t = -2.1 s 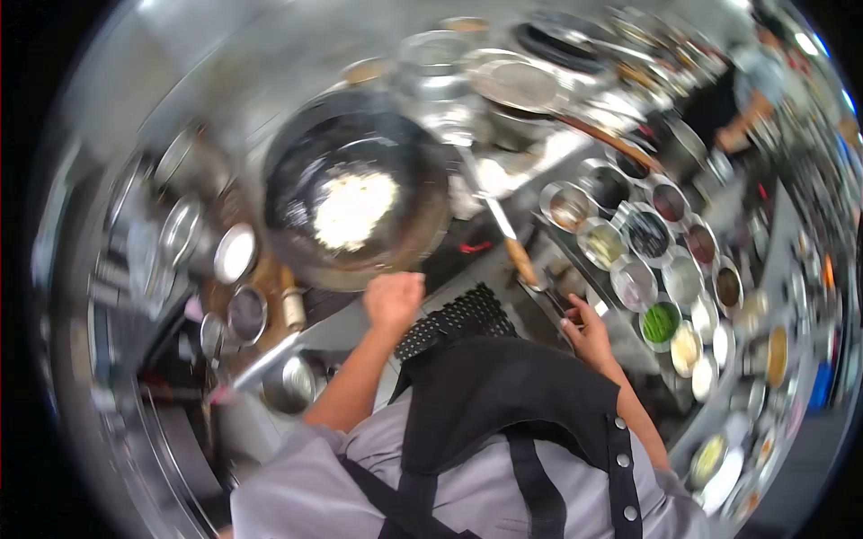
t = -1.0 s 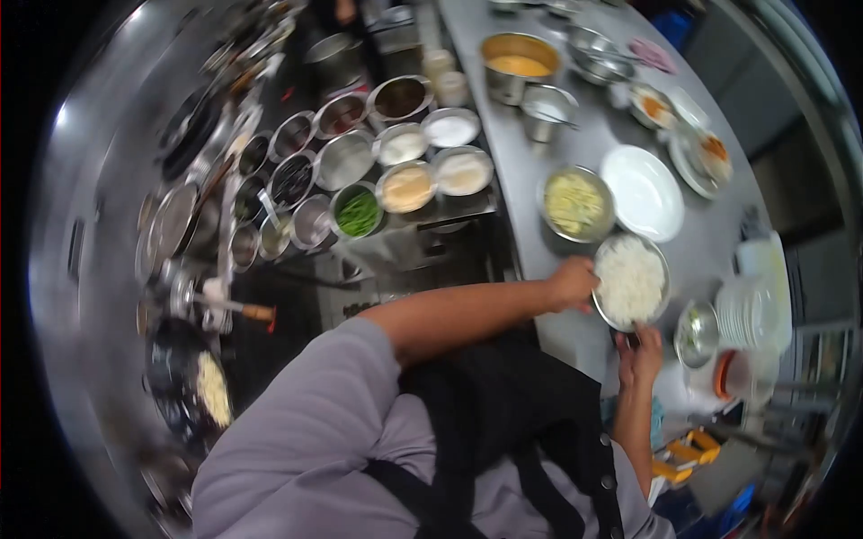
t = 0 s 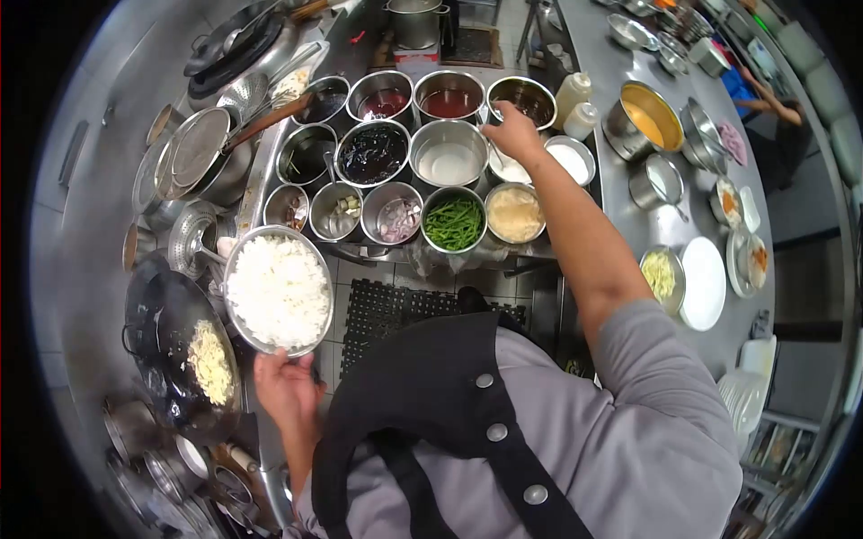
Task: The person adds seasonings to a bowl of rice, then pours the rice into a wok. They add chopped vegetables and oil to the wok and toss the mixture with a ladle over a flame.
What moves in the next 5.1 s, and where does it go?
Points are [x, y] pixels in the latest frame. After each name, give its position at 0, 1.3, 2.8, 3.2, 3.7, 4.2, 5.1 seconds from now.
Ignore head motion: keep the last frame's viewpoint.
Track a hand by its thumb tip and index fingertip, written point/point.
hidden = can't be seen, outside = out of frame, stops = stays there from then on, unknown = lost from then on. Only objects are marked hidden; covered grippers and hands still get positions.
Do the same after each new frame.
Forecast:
steel rice bowl: [279, 291] [421, 206] [428, 213] [441, 212] [430, 213] [418, 218] [412, 210]
small metal seasoning spoon: [495, 152] [558, 224] [607, 231] [582, 216] [589, 218] hidden hidden
left hand: [277, 348]/[273, 335] [381, 255]/[386, 240] [385, 258]/[390, 242] [395, 257]/[401, 239] [388, 258]/[392, 239] [380, 266]/[384, 249] [376, 262]/[380, 248]
right hand: [486, 119]/[496, 107] [566, 235]/[564, 227] [623, 244]/[622, 237] [604, 233]/[604, 226] [613, 229]/[611, 223] [573, 225]/[565, 217] [631, 195]/[626, 187]

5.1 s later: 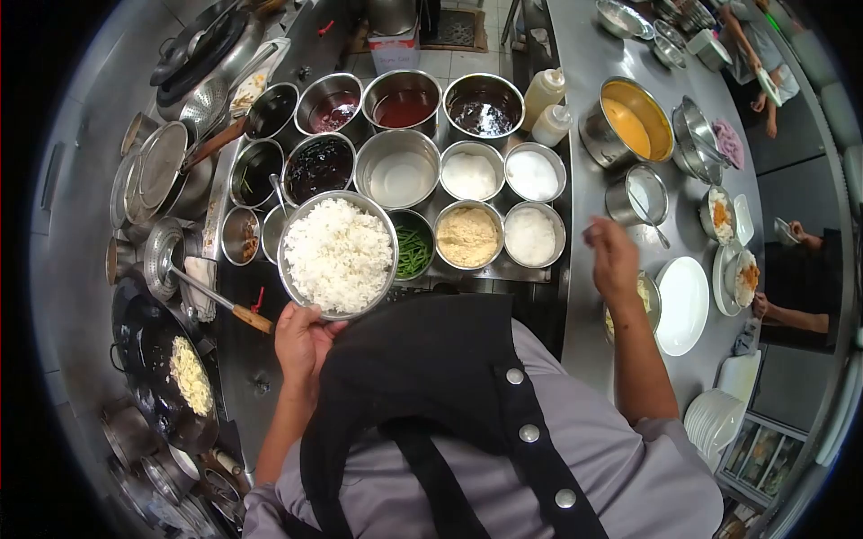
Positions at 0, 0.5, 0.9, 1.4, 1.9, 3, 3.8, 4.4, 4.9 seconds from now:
steel rice bowl: [338, 255] [358, 250] [352, 250] [348, 253] [258, 329] [311, 264] [353, 237] [361, 233] [390, 220]
small metal seasoning spoon: hidden [543, 182] [546, 186] [553, 188] [256, 157] [506, 172] [508, 177] [519, 177] [526, 203]
left hand: [312, 304]/[317, 288] [327, 295]/[332, 276] [323, 297]/[327, 274] [321, 300]/[327, 284] [262, 370]/[262, 364] [293, 315]/[294, 297] [329, 285]/[331, 266] [333, 282]/[336, 266] [348, 262]/[354, 245]
right hand: [599, 224]/[594, 213] [571, 200]/[566, 195] [585, 197]/[577, 193] [598, 203]/[591, 199] [302, 134]/[298, 124] [546, 174]/[537, 171] [554, 173]/[547, 172] [569, 177]/[560, 175] [586, 214]/[574, 209]

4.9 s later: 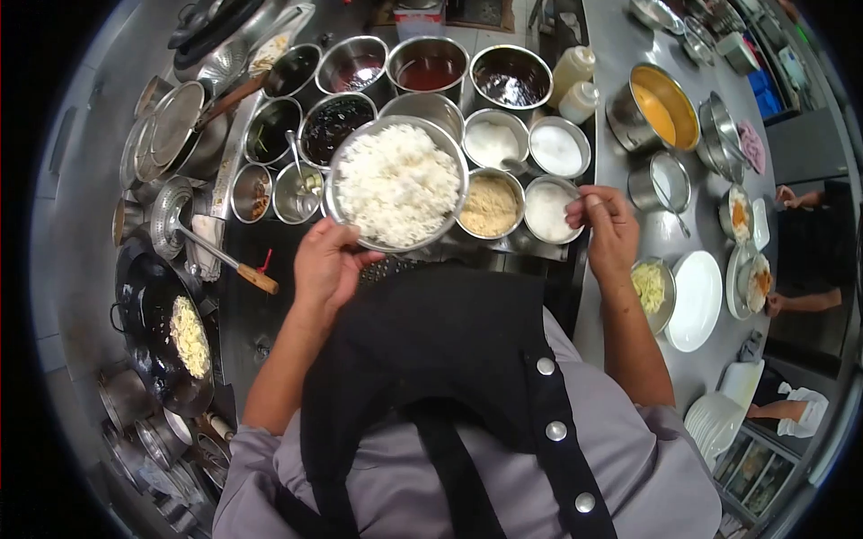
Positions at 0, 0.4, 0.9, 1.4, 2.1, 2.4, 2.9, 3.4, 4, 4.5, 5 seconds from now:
steel rice bowl: [396, 183] [357, 192] [362, 201] [424, 201] [382, 187] [445, 183] [367, 180] [429, 169] [149, 347] [128, 318] [645, 297]
small metal seasoning spoon: [537, 177] [517, 209] [525, 208] [584, 170] [580, 164] [577, 144] [585, 157] hidden hidden [537, 162] [537, 162]
empty white plate: [693, 300] [693, 300] [693, 300] [693, 300] [693, 300] [693, 300] [693, 300] [693, 300] [693, 300] [693, 300] [683, 346]
left hand: [351, 224]/[358, 207] [323, 239]/[329, 222] [327, 248]/[331, 237] [373, 236]/[383, 223] [345, 229]/[350, 210] [396, 207]/[399, 203] [328, 225]/[333, 213] [343, 223]/[345, 214] [155, 353]/[151, 347] [162, 315]/[159, 312] [636, 345]/[639, 340]
right hand: [597, 193]/[586, 187] [554, 211]/[545, 209] [575, 212]/[567, 210] [617, 184]/[609, 179] [624, 181]/[617, 176] [617, 164]/[608, 158] [626, 168]/[619, 164] [544, 153]/[542, 140] [404, 252]/[399, 222] [563, 388]/[580, 375] [649, 380]/[652, 380]

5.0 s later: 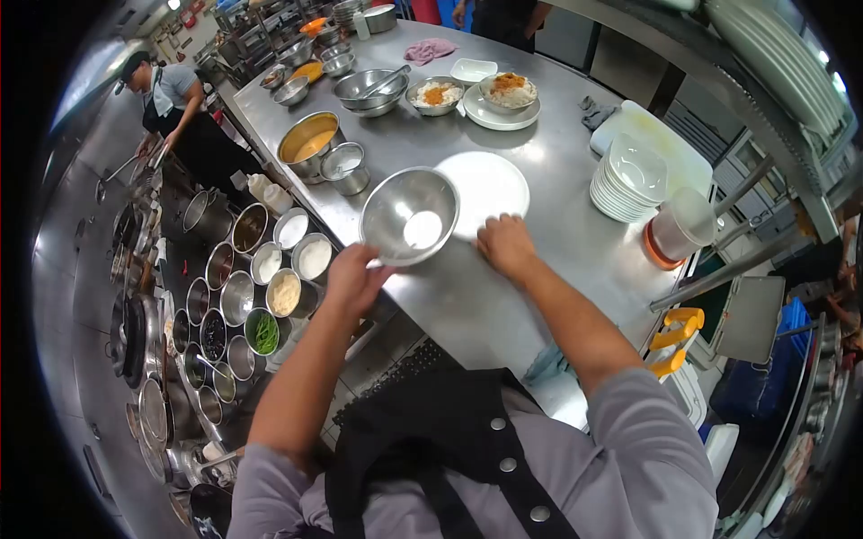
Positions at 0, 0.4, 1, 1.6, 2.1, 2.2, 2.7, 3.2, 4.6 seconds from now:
black wok: [212, 512] [212, 512] [223, 529] [235, 536] outside outside outside outside outside
steel rice bowl: [409, 217] [500, 146] [500, 146] [500, 146] [500, 146] [500, 146] hidden hidden hidden
long ladle with wooden handle: [213, 462] [213, 462] [213, 462] [213, 462] [213, 462] [213, 462] [213, 462] [169, 482] [202, 527]
empty white plate: [483, 193] [511, 232] [487, 238] [487, 238] [487, 238] [487, 238] [487, 238] hidden hidden
steel bowl of chopped cabbage: [398, 212] [398, 212] [392, 225] [395, 224] [388, 227] [387, 231] [387, 231] hidden hidden
left hand: [371, 245]/[376, 241] [437, 299]/[433, 305] [237, 493]/[231, 495] [255, 517]/[264, 522] [249, 518]/[260, 529] [241, 523]/[253, 534] outside outside outside
right hand: [479, 241]/[486, 238] [482, 278]/[490, 275] [414, 252]/[417, 237] [403, 152]/[421, 119] [352, 230]/[356, 204] [339, 307]/[336, 286] [268, 441]/[261, 429] [188, 480]/[175, 475] [188, 515]/[188, 516]

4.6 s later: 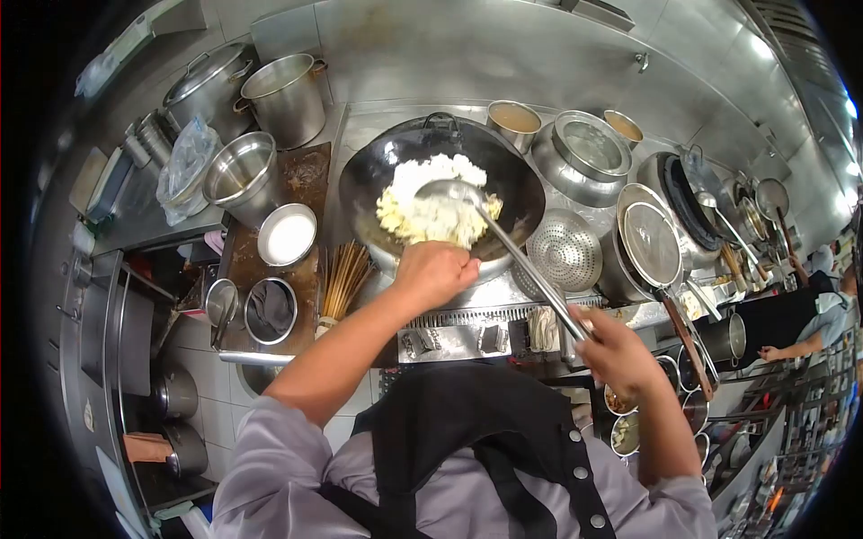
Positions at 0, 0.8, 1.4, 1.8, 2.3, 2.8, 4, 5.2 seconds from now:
black wok: [441, 189] [445, 213] [459, 172] [472, 169] [473, 168] [472, 171] [439, 175] [442, 188]
long ladle with wooden handle: [519, 256] [496, 253] [493, 263] [493, 263] [493, 263] [493, 263] [524, 92] [489, 164]
left hand: [475, 259]/[454, 268] [468, 314]/[448, 316] [469, 240]/[447, 247] [471, 240]/[448, 247] [472, 240]/[449, 247] [471, 241]/[448, 248] [465, 245]/[447, 249] [480, 259]/[459, 269]
right hand: [573, 338]/[566, 306] [541, 339]/[542, 303] [530, 373]/[539, 364] [523, 364]/[527, 359] [527, 363]/[530, 361] [532, 370]/[534, 367] [519, 8]/[532, 31] [519, 60]/[526, 78]

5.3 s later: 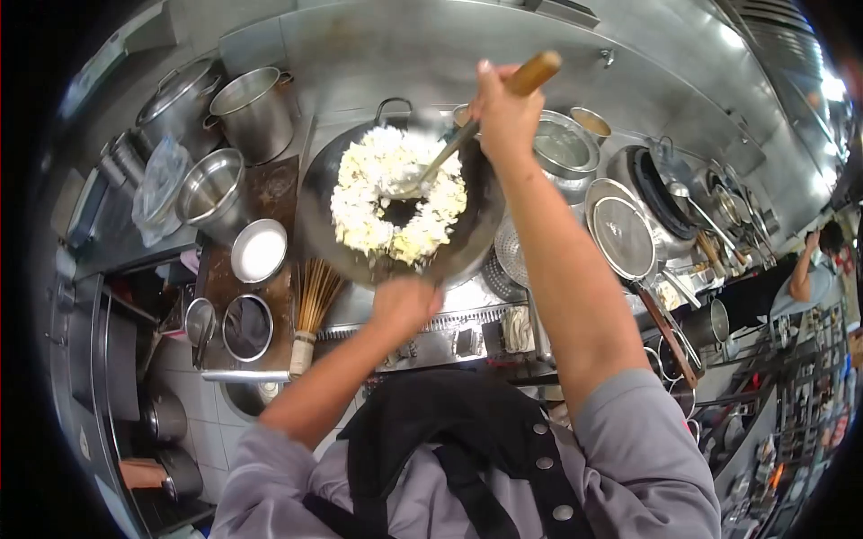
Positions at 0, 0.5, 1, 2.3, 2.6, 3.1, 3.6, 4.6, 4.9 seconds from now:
black wok: [401, 202] [400, 236] [395, 214] [402, 204] [395, 226] [397, 207] [396, 200] [391, 176] [390, 178]
long ladle with wooden handle: [456, 143] [477, 118] [483, 120] [457, 153] [480, 116] [460, 152] [444, 166] [439, 127] [434, 123]
left hand: [442, 293]/[422, 301] [435, 335]/[413, 339] [433, 305]/[412, 313] [434, 285]/[413, 290] [431, 327]/[407, 330] [435, 294]/[414, 298] [436, 291]/[415, 298] [419, 250]/[402, 256] [418, 250]/[400, 257]
right hand: [483, 56]/[492, 69] [514, 14]/[521, 31] [499, 2]/[507, 18] [444, 50]/[456, 60] outside/[494, 13] [446, 39]/[461, 48] [437, 76]/[448, 82] [396, 66]/[410, 72] [388, 68]/[402, 70]

